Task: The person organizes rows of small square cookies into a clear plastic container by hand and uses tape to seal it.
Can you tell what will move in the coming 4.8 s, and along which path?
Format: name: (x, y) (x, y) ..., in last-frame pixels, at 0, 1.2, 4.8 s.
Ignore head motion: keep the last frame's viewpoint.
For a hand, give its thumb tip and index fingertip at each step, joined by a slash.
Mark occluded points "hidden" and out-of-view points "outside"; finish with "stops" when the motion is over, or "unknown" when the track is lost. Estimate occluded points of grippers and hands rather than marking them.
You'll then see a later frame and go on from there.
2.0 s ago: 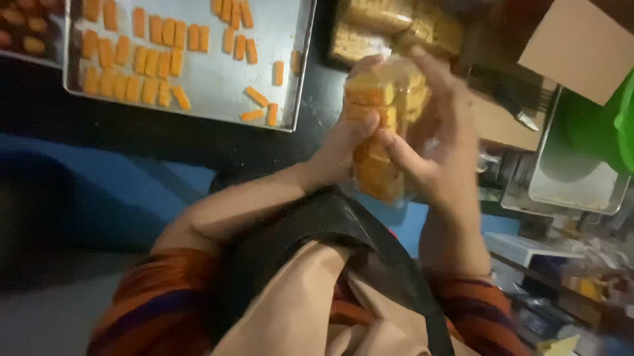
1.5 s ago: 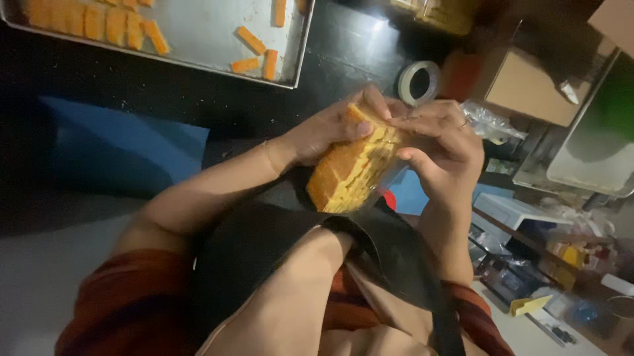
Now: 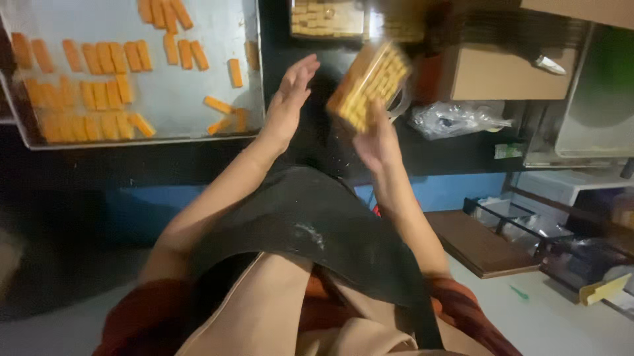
clear plastic container filled with cookies: (369, 86) (402, 33) (402, 33)
left hand: (301, 77)/(315, 63) (322, 120)/(321, 125) (273, 144)/(272, 130)
right hand: (379, 105)/(360, 92) (410, 55)/(392, 75) unknown

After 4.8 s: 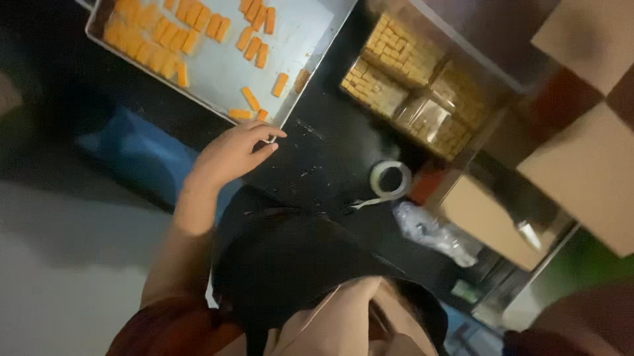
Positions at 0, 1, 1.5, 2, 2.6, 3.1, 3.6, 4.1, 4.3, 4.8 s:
small clear plastic container: hidden (324, 170) (311, 163) (310, 163) (320, 166) (313, 161) (313, 159) (311, 153) stops
clear plastic lid: hidden (323, 173) (316, 169) (321, 174) (372, 223) (369, 222) (372, 224) (381, 242) (382, 245) (391, 251)
left hand: (276, 150)/(283, 139) (285, 180)/(320, 154) (286, 174)/(326, 146) (287, 171)/(321, 147) (307, 168)/(302, 170) (306, 166)/(301, 168) (300, 168)/(303, 166) (305, 166)/(305, 168) (305, 171)/(304, 169) (307, 165)/(318, 166)

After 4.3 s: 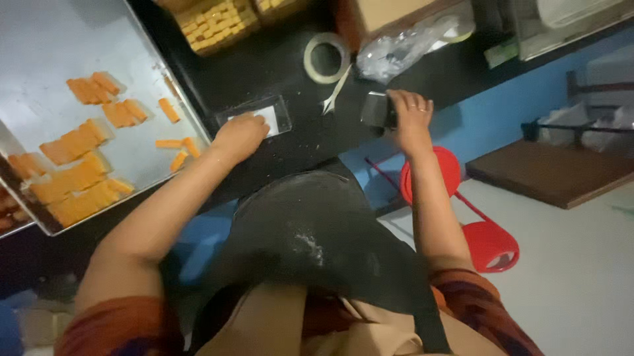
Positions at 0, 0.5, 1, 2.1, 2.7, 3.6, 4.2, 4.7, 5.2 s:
small clear plastic container: (257, 119) (253, 119) (256, 120) (256, 120) (256, 120) (249, 116) (256, 116) (265, 137) (260, 143)
white paper liner: (263, 122) (252, 122) (237, 124) (292, 158) (279, 119) (234, 129) (247, 124) (244, 146) (228, 156)
small white sachet: hidden hidden hidden (251, 126) (223, 128) hidden hidden hidden hidden
orange rectangular cookie: (169, 143) (169, 143) (169, 143) (169, 143) (169, 143) (169, 143) (169, 143) (169, 143) (176, 129)
left hand: (261, 137)/(260, 137) (244, 131)/(254, 122) (254, 130)/(231, 132) (293, 170)/(283, 153) (268, 141)/(248, 138) (265, 148)/(253, 143) (268, 145)/(263, 133) (269, 157)/(268, 156) (243, 180)/(245, 172)
right hand: (389, 137)/(390, 95) (400, 65)/(397, 63) (394, 56)/(397, 56) (256, 117)/(254, 117) (285, 116)/(285, 109) (250, 121)/(249, 120) (272, 110)/(266, 97) (204, 134)/(202, 130) (180, 140)/(179, 135)

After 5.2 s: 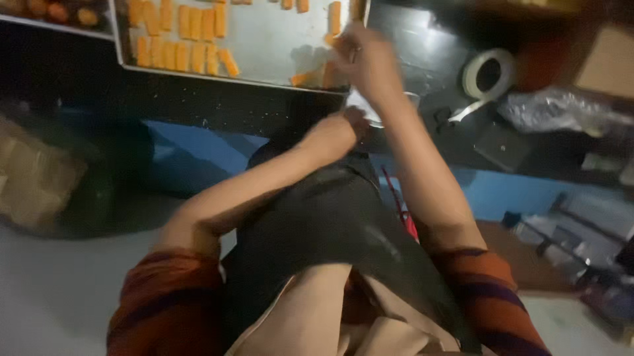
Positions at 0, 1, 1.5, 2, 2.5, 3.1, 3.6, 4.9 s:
small clear plastic container: (381, 109) (405, 93) (386, 103) (381, 103) stops
white paper liner: (364, 105) (387, 80) (379, 106) (374, 106) (372, 114) (373, 102) (369, 110) (373, 108)
orange rectangular cookie: (335, 44) (383, 88) (359, 85) (355, 81) hidden hidden (356, 79) hidden
orange rectangular cookie: (302, 78) (302, 78) (302, 78) (302, 78) (302, 78) (383, 75) (362, 74) hidden
left hand: (363, 136)/(369, 130) (375, 112)/(364, 117) (367, 106)/(359, 103) (363, 110)/(365, 102) (354, 116)/(352, 121) (353, 116)/(350, 121) (356, 112)/(356, 102) (360, 116)/(348, 111)
right hand: (340, 60)/(347, 55) (379, 95)/(385, 84) (365, 91)/(364, 86) (368, 90)/(357, 82) (357, 81)/(351, 70) (386, 85)/(388, 74) (369, 85)/(370, 74) (345, 68)/(342, 70)

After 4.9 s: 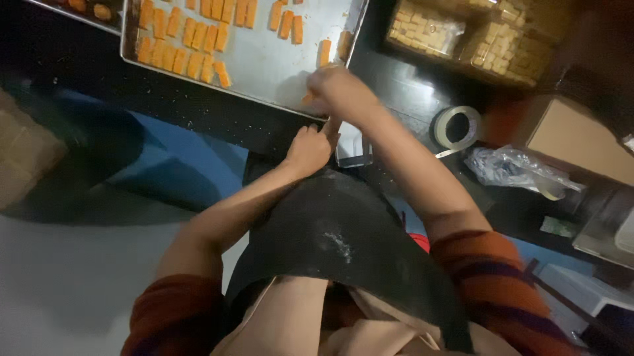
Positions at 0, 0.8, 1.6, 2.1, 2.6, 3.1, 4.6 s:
orange rectangular cookie: (310, 97) (349, 103) hidden hidden hidden hidden hidden
orange rectangular cookie: (324, 52) (324, 52) (324, 52) (329, 54) (354, 102) (354, 102) hidden
left hand: (338, 143)/(328, 137) (335, 141)/(339, 121) (333, 142)/(333, 133) (333, 138)/(336, 122) (334, 143)/(333, 130) (335, 137)/(344, 113) (332, 146)/(325, 140)
right hand: (328, 96)/(324, 98) (352, 109)/(359, 105) (363, 91)/(357, 82) (333, 67)/(332, 62) (360, 116)/(359, 107) (354, 114)/(367, 103) (357, 91)/(350, 75)

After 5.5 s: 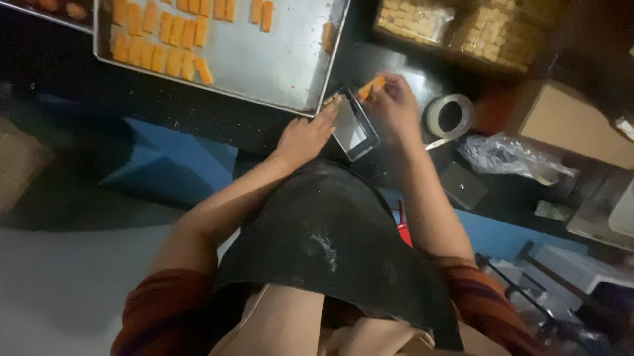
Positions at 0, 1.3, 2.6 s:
orange rectangular cookie: (371, 87) (338, 96) hidden
right hand: (373, 89)/(376, 80) (348, 117)/(343, 97) (329, 30)/(333, 20)

